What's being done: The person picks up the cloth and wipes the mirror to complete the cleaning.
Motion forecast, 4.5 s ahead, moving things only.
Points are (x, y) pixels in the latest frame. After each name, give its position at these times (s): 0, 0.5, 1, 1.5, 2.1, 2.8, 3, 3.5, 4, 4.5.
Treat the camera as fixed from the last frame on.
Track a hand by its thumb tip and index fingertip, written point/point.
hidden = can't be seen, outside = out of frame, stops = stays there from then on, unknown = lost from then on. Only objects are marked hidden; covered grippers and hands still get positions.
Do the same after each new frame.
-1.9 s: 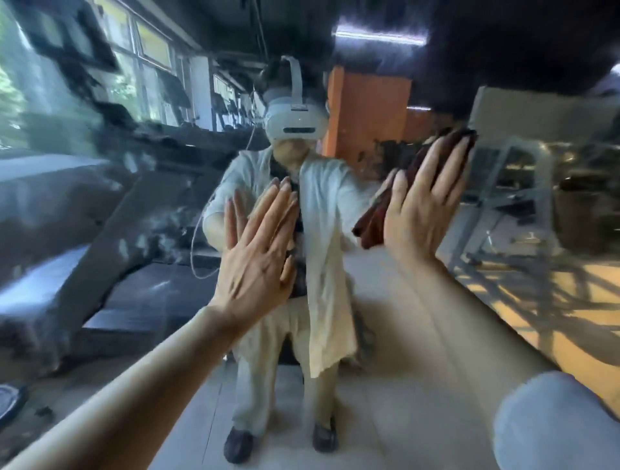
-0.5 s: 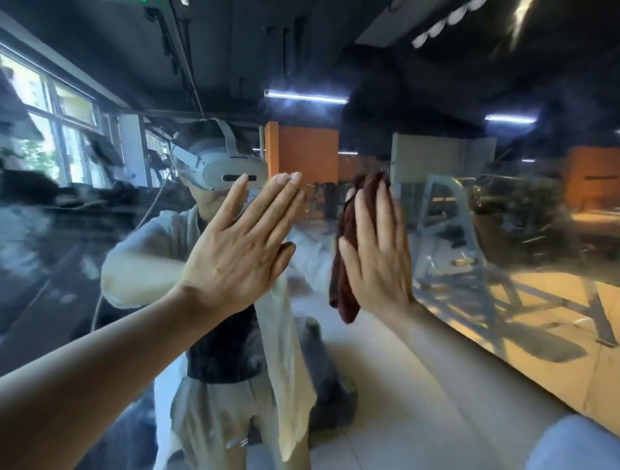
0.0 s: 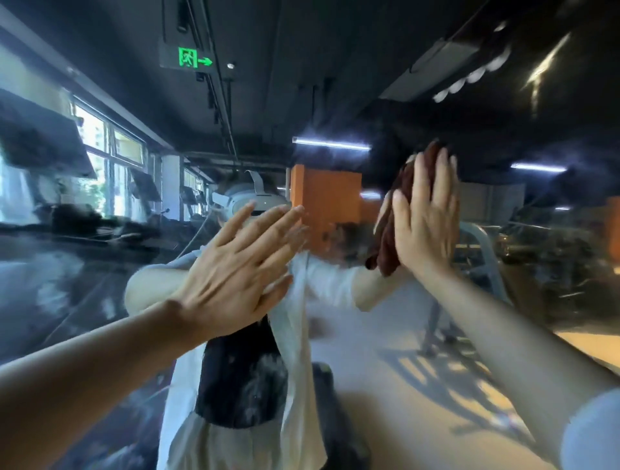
dark maroon cloth: (407, 205) (433, 182) (248, 130) (294, 165) (188, 247) (179, 314) (201, 334) (326, 362) (301, 408) (285, 433)
left hand: (290, 265)/(302, 221) (288, 187)/(279, 131) (217, 192)/(189, 126) (202, 254)/(185, 187) (189, 331)/(150, 260) (176, 398)/(131, 327) (193, 412)/(153, 338) outside/(187, 379) outside/(202, 417) outside/(187, 446)
right hand: (398, 187)/(422, 155) (430, 158)/(456, 135) (217, 121)/(223, 66) (277, 147)/(294, 101) (167, 241)/(173, 188) (145, 312)/(170, 257) (174, 331)/(177, 281) (302, 356)/(329, 317) (284, 412)/(275, 373) (255, 444)/(261, 398)

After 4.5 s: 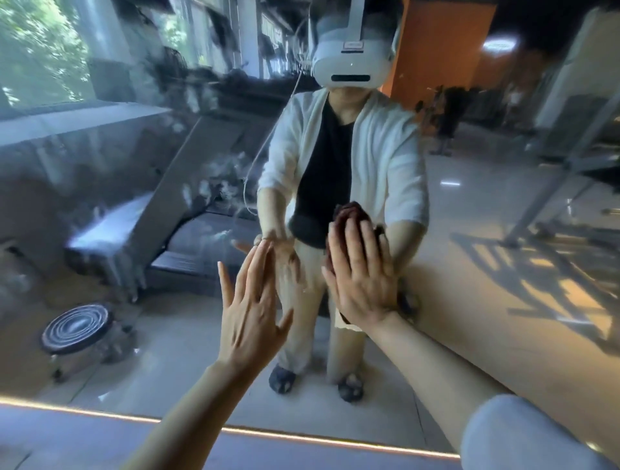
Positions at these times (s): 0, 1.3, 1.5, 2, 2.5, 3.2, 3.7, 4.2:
dark maroon cloth: (353, 254) (247, 271) (254, 278) (490, 297) (439, 328) (249, 300) (245, 300) (254, 278)
left hand: (288, 307)/(270, 244) (234, 340)/(222, 276) (247, 345)/(227, 281) (380, 351)/(366, 307) (357, 407)/(351, 338) (192, 357)/(199, 296) (184, 321)/(197, 271) (190, 322)/(201, 265)
right hand: (325, 257)/(333, 220) (228, 289)/(216, 263) (248, 297)/(228, 273) (466, 305)/(473, 278) (413, 340)/(426, 315) (231, 291)/(254, 272) (222, 300)/(251, 280) (233, 271)/(262, 245)

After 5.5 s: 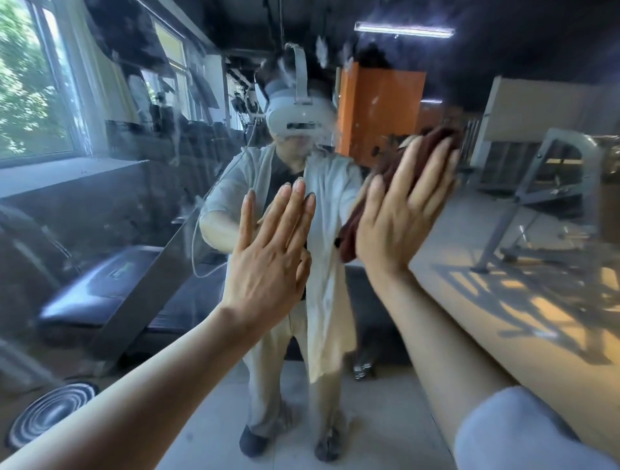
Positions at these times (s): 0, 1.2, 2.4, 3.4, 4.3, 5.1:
dark maroon cloth: (397, 189) (322, 116) (332, 94) (388, 24) outside outside
left hand: (304, 245)/(305, 191) (263, 94)/(261, 13) (256, 67)/outside (338, 37)/outside (361, 56)/outside (43, 107)/outside
right hand: (387, 173)/(424, 143) (290, 104)/(321, 43) (313, 77)/(325, 2) outside outside outside

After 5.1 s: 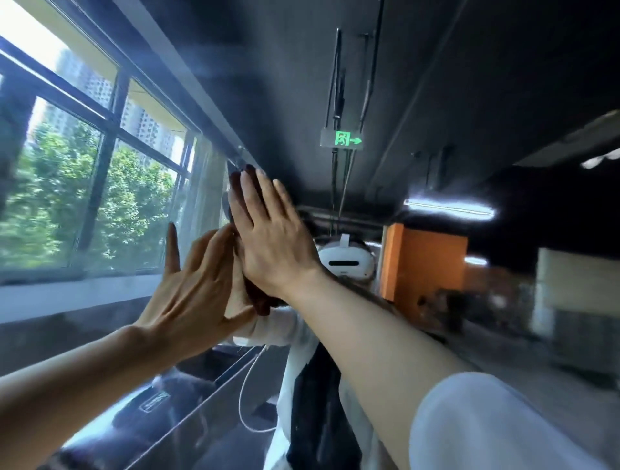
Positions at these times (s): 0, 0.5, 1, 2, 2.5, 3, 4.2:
dark maroon cloth: (252, 240) (451, 304) (422, 338) (545, 461) (400, 436) (260, 404) outside
left hand: (256, 308)/(226, 240) (376, 380)/(380, 297) (313, 407)/(295, 307) outside/(349, 398) outside/(280, 397) outside/(240, 412) outside
right hand: (241, 228)/(234, 181) (435, 289)/(443, 241) (394, 323)/(414, 274) (516, 445)/(521, 390) (368, 421)/(389, 370) (246, 400)/(247, 349) outside

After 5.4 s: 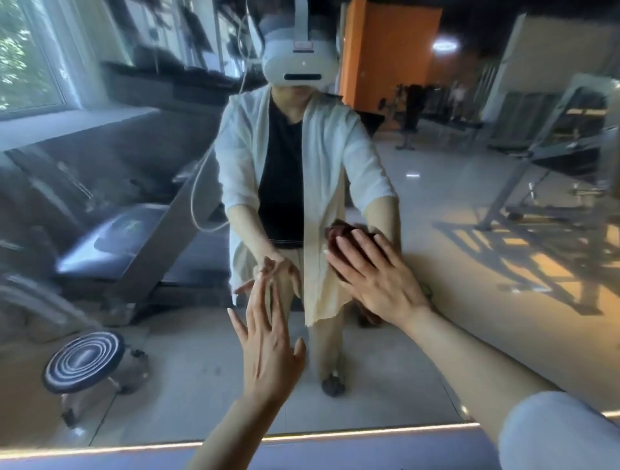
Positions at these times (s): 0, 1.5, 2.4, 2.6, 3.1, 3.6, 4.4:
dark maroon cloth: (356, 260) (333, 297) (211, 312) (294, 318) (406, 298) (465, 358) (382, 285)
left hand: (299, 345)/(271, 279) (280, 370)/(265, 307) (198, 396)/(181, 328) (252, 398)/(232, 331) (355, 391)/(357, 323) (397, 393)/(408, 331) (332, 364)/(335, 307)
right hand: (342, 271)/(330, 242) (321, 309)/(316, 285) (210, 329)/(180, 308) (289, 332)/(270, 313) (380, 303)/(395, 278) (465, 346)/(487, 344) (348, 300)/(359, 269)

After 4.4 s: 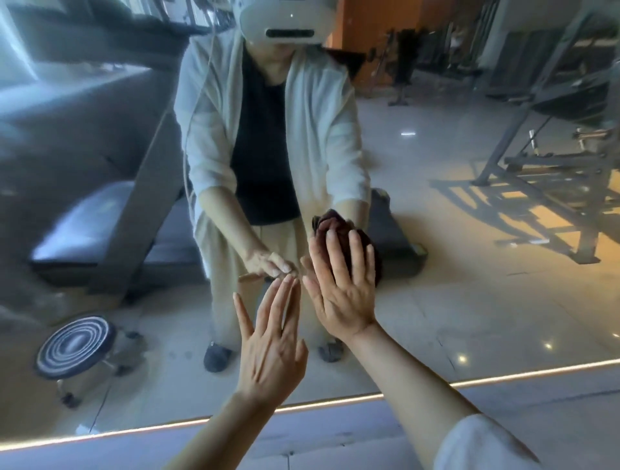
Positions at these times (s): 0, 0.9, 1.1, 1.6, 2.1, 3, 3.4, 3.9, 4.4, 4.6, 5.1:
dark maroon cloth: (344, 250) (12, 245) (74, 297) outside outside outside outside outside outside outside outside
left hand: (295, 342)/(293, 279) outside outside outside outside outside outside outside outside outside outside
right hand: (306, 270)/(315, 233) (15, 269)/outside (84, 304)/(17, 281) outside outside outside outside outside outside outside outside

